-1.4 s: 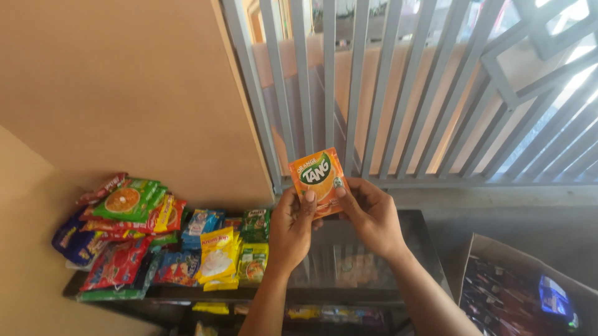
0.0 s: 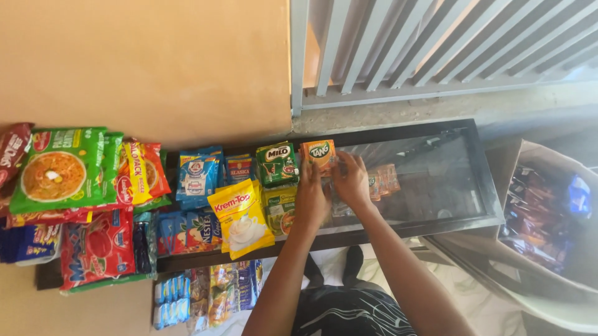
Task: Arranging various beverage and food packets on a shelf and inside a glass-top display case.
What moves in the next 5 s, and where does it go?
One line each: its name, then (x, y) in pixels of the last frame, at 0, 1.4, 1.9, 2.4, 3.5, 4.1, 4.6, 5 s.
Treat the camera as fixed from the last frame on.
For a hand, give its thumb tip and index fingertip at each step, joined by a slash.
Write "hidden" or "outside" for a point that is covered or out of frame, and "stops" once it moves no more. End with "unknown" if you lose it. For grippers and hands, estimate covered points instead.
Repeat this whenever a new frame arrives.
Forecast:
orange Tang sachet: (320, 157) (302, 166) stops
orange Tang sachet: hidden (364, 183) (362, 191) (367, 202) outside hidden hidden hidden
left hand: (325, 187)/(313, 161) (365, 209)/(357, 203) (361, 211)/(358, 205) (362, 211)/(353, 205) outside unknown
right hand: (335, 163)/(337, 152) (377, 218)/(379, 210) (368, 220)/(367, 213) (379, 211)/(376, 204) outside/(592, 250) unknown

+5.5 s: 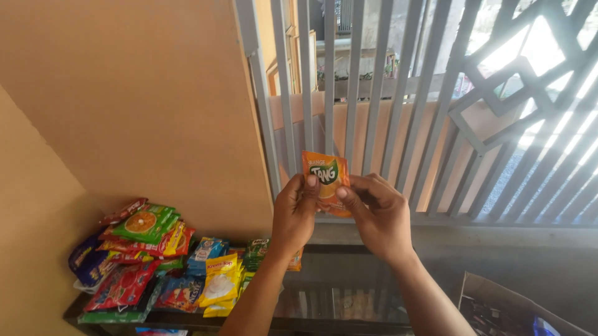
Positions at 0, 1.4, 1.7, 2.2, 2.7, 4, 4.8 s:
orange Tang sachet: (326, 183) (302, 235) (300, 229) stops
stack of green Milo sachets: (256, 254) (256, 254) (256, 254) (270, 231) (271, 230) (267, 226) (273, 231)
left hand: (314, 178)/(324, 188) (304, 245)/(298, 232) (299, 238)/(297, 223) (288, 235)/(274, 224) (289, 236)/(275, 223) (279, 241)/(273, 226) (281, 243)/(274, 226)
right hand: (343, 190)/(343, 178) (312, 239)/(314, 232) (309, 238)/(312, 231) (308, 241)/(314, 234) (300, 230)/(305, 222) (273, 223)/(271, 219) (283, 229)/(289, 223)

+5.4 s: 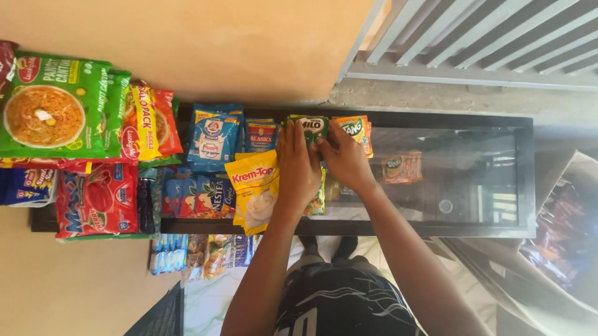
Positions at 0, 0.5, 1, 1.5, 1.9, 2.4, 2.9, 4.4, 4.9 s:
orange Tang sachet: hidden hidden (389, 166) (389, 166) (385, 159) (386, 195) (414, 270) hidden outside
left hand: (314, 147)/(298, 122) (311, 148)/(297, 124) (388, 225)/(387, 219) (382, 200)/(375, 197) (378, 166)/(369, 163) (368, 201)/(364, 198) (411, 272)/(403, 261) unknown
right hand: (321, 140)/(326, 121) (321, 138)/(330, 118) (394, 245)/(388, 245) (406, 199)/(407, 190) (405, 167)/(400, 161) (393, 206)/(400, 196) (432, 278)/(421, 270) unknown

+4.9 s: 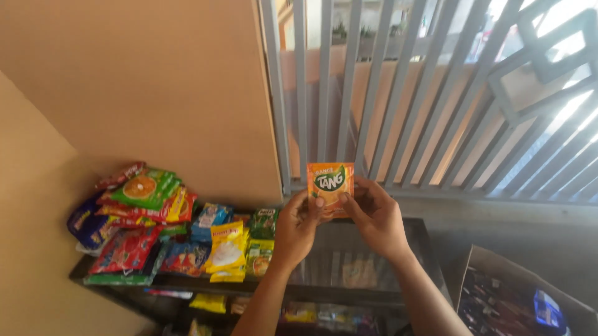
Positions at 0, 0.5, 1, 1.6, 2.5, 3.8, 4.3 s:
orange Tang sachet: (330, 189) (315, 235) (314, 230) (311, 230) (294, 232) stops
orange Tang sachet: hidden hidden hidden hidden (354, 272) (322, 309) (330, 188)
left hand: (319, 201)/(325, 197) (303, 245)/(298, 239) (316, 252)/(301, 232) (313, 254)/(298, 231) (340, 299)/(336, 298) (318, 303)/(317, 307) (323, 170)/(329, 175)
right hand: (344, 197)/(347, 180) (316, 242)/(322, 229) (318, 230)/(323, 222) (315, 234)/(325, 222) (371, 302)/(369, 298) (333, 330)/(333, 329) (345, 209)/(338, 198)

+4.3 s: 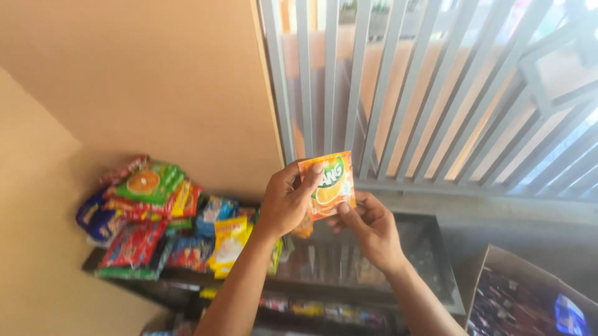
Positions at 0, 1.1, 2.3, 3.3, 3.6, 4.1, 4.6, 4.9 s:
orange Tang sachet: (328, 185) (392, 141) (346, 187) (312, 218) (311, 216) hidden hidden hidden
stack of orange Tang sachets: (303, 228) (303, 228) (303, 228) (303, 228) (311, 219) (317, 227) (322, 233) (321, 217)
left hand: (319, 167)/(327, 172) (397, 149)/(393, 115) (337, 192)/(342, 193) (316, 235)/(301, 218) (315, 234)/(302, 219) (311, 235)/(298, 225) (318, 237)/(307, 224) (321, 220)/(309, 210)
right hand: (344, 207)/(338, 195) (405, 179)/(412, 156) (360, 204)/(366, 182) (324, 226)/(329, 222) (321, 221)/(327, 221) (327, 232)/(330, 224) (325, 245)/(329, 234) (325, 229)/(327, 221)

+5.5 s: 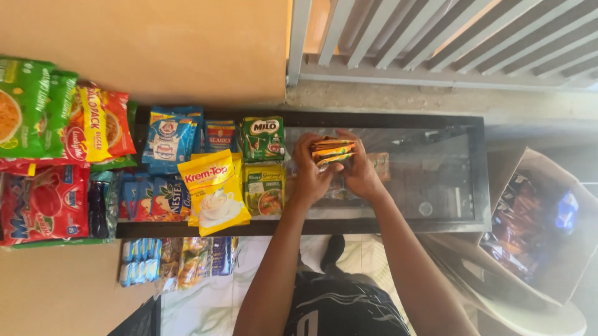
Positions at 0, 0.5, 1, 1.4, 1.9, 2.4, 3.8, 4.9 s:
orange Tang sachet: hidden (371, 166) (371, 166) (371, 166) (371, 166) (371, 166) (364, 169) (436, 310)
stack of orange Tang sachets: (333, 151) (328, 150) (328, 156) (313, 135) (308, 136) (304, 138) (292, 142) (292, 142)
left hand: (345, 165)/(316, 136) (325, 149)/(312, 134) (309, 139)/(311, 137) (320, 144)/(286, 133) (316, 158)/(286, 144) (308, 170)/(284, 158) (361, 175)/(352, 170) outside
right hand: (332, 166)/(333, 143) (327, 175)/(344, 132) (326, 172)/(338, 143) (323, 145)/(334, 127) (316, 145)/(320, 133) (312, 143)/(321, 134) (366, 180)/(369, 176) outside/(437, 321)

